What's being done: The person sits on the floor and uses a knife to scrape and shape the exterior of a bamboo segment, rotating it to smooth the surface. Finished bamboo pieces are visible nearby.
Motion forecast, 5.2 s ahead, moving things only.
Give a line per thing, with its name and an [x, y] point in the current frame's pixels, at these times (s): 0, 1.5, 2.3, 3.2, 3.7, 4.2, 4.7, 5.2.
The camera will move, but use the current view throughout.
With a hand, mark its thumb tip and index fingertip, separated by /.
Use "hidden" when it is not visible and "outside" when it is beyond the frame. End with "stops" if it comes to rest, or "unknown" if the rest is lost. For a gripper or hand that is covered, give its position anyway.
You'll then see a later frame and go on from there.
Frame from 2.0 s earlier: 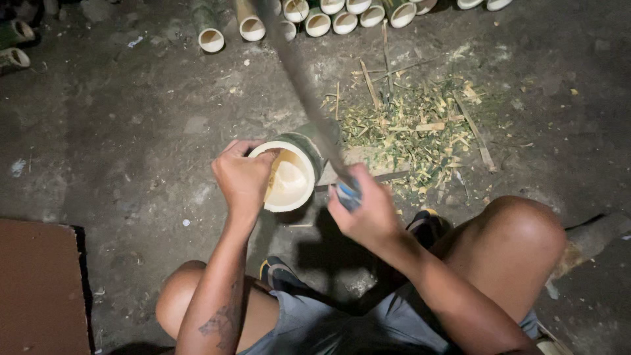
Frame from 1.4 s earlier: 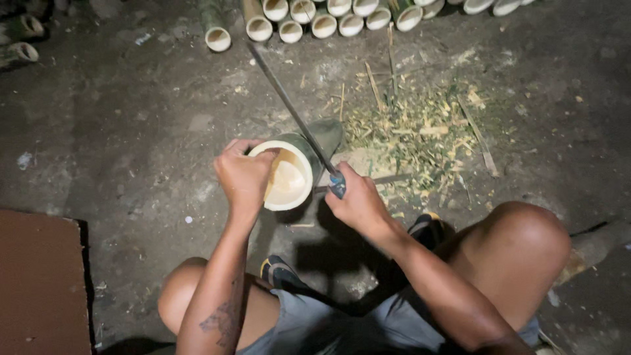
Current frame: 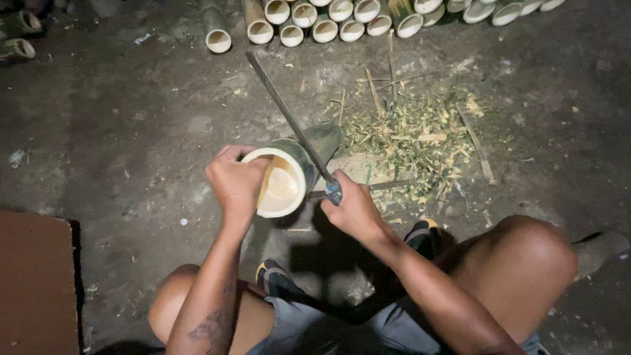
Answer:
thick green bamboo segment: [299, 160] [295, 156] [289, 150] [297, 152] [302, 155] [304, 160] [305, 157] [301, 165]
machete with blue handle: [294, 126] [331, 159] [356, 167] [404, 158] [305, 159] [302, 105] [299, 126] [354, 164]
left hand: [265, 157]/[256, 150] [255, 152]/[246, 148] [245, 140]/[239, 133] [248, 146]/[241, 134] [254, 157]/[249, 152] [263, 163]/[259, 155] [265, 164]/[258, 155] [256, 164]/[253, 157]
right hand: [325, 195]/[332, 180] [338, 187]/[345, 174] [369, 211]/[372, 202] [389, 201]/[398, 196] [324, 208]/[334, 198] [329, 202]/[336, 193] [325, 197]/[330, 186] [353, 196]/[360, 184]

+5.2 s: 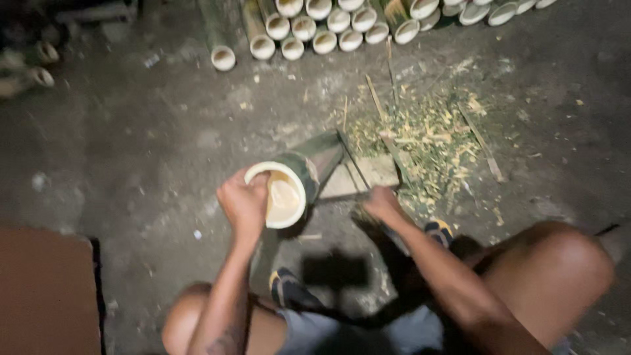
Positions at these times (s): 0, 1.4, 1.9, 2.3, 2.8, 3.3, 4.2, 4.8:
thick green bamboo segment: [305, 170] [298, 168] [296, 162] [297, 159] [298, 161] [299, 165] [355, 178] [303, 123]
machete with blue handle: [356, 168] [351, 174] [326, 175] [296, 138] [292, 124] [310, 158] [396, 163] [393, 190]
left hand: [261, 170]/[258, 163] [256, 163]/[253, 156] [250, 162]/[250, 157] [256, 163]/[255, 156] [261, 165]/[259, 155] [258, 166]/[255, 159] [318, 168]/[323, 169] [305, 127]/[284, 131]
right hand: [356, 199]/[363, 187] [350, 202]/[357, 192] [342, 214]/[345, 201] [333, 213]/[340, 205] [334, 211]/[337, 202] [341, 216]/[348, 201] [404, 196]/[389, 194] [393, 218]/[391, 218]

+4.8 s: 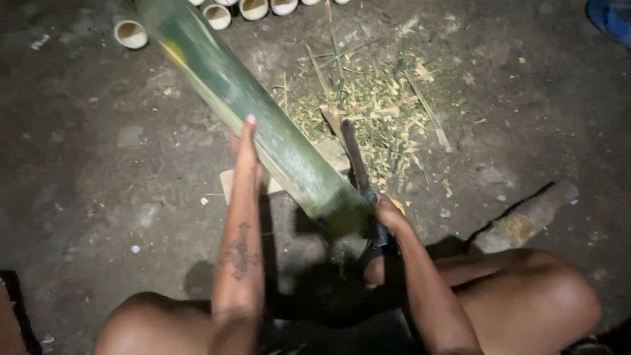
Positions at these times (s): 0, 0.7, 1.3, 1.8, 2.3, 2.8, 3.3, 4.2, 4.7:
thick green bamboo segment: [251, 113] [206, 101] [153, 124] [145, 135] [140, 154] [147, 147] [153, 150] [133, 154] [144, 164]
machete with blue handle: [361, 176] [340, 165] [316, 167] [253, 146] [288, 173] [320, 162] [302, 160] [309, 160] [318, 173]
left hand: [253, 119]/[232, 124] [254, 143]/[206, 111] [189, 152]/[140, 130] [192, 161]/[154, 147] [189, 175]/[137, 163] [195, 172]/[154, 159] [203, 173]/[146, 165] [186, 172]/[136, 168] [188, 173]/[136, 166]
right hand: [363, 205]/[361, 205] [344, 211]/[346, 205] [330, 217]/[333, 203] [300, 212]/[304, 194] [301, 207]/[305, 194] [332, 201]/[334, 188] [310, 202]/[306, 188] [315, 204]/[319, 195] [326, 209]/[330, 203]

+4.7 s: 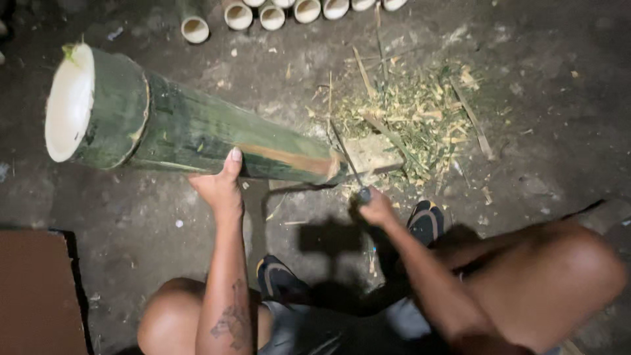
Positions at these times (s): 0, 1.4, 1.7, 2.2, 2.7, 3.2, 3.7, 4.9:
thick green bamboo segment: [197, 133] [184, 129] [185, 132] [184, 135] [188, 140] [182, 137] [180, 145] [184, 127]
machete with blue handle: [348, 161] [278, 142] [335, 154] [322, 159] [293, 149] [279, 147] [329, 167] [310, 161]
left hand: [235, 145]/[190, 135] [209, 153]/[174, 143] [208, 152]/[172, 144] [209, 150]/[163, 149] [211, 143]/[155, 151] [209, 138]/[152, 155] [197, 139]/[149, 158] [208, 139]/[162, 138]
right hand: [353, 197]/[356, 191] [325, 206]/[328, 197] [343, 189]/[346, 186] [335, 195]/[334, 183] [324, 198]/[327, 186] [321, 198]/[322, 180] [337, 193]/[340, 176] [326, 201]/[331, 185]

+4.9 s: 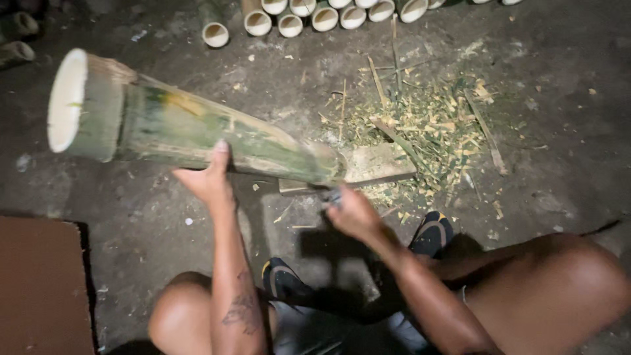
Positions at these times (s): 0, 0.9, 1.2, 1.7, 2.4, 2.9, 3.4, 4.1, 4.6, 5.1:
machete with blue handle: [317, 170] [312, 142] [349, 158] [345, 167] [326, 165] [337, 139] [342, 173] [345, 152] [359, 173] [295, 161]
left hand: [222, 146]/[178, 143] [229, 145]/[183, 138] [217, 146]/[180, 140] [217, 148]/[182, 141] [226, 144]/[177, 145] [223, 142]/[168, 146] [229, 140]/[171, 153] [223, 138]/[167, 163] [223, 134]/[173, 140] [223, 152]/[187, 139]
right hand: [333, 210]/[337, 194] [332, 199]/[336, 191] [347, 200]/[356, 198] [353, 204]/[359, 201] [331, 192]/[334, 183] [340, 192]/[344, 186] [350, 203]/[356, 198] [341, 203]/[346, 197] [362, 211]/[366, 212] [329, 212]/[333, 201]

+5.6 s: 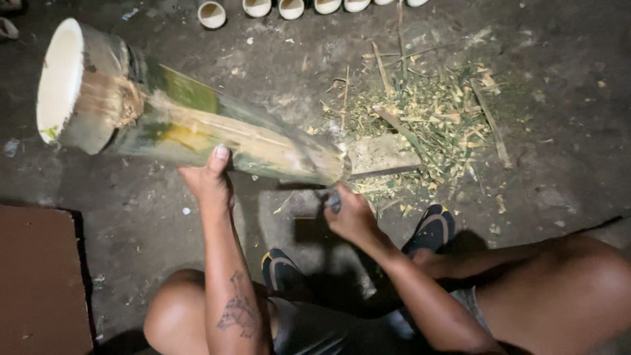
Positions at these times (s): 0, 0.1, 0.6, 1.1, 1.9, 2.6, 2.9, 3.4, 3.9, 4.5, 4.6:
thick green bamboo segment: [194, 121] [191, 120] [197, 141] [186, 129] [188, 129] [192, 114] [201, 114] [194, 121] [193, 114] [184, 114] [188, 125]
machete with blue handle: [311, 166] [345, 159] [352, 172] [332, 148] [347, 156] [360, 167] [339, 166] [312, 163] [305, 151] [342, 148] [342, 166]
left hand: [222, 150]/[187, 129] [224, 150]/[187, 130] [222, 152]/[182, 131] [217, 146]/[175, 135] [218, 139]/[168, 140] [223, 132]/[182, 115] [234, 144]/[195, 121] [224, 138]/[184, 130] [229, 138]/[181, 131] [224, 132]/[167, 138] [221, 129]/[163, 139]
right hand: [334, 206]/[338, 199] [342, 199]/[344, 198] [354, 200]/[363, 200] [341, 199]/[346, 194] [348, 197]/[351, 196] [364, 205]/[366, 205] [343, 204]/[345, 194] [331, 210]/[331, 200] [337, 204]/[341, 188] [341, 196]/[344, 188] [343, 201]/[346, 187]

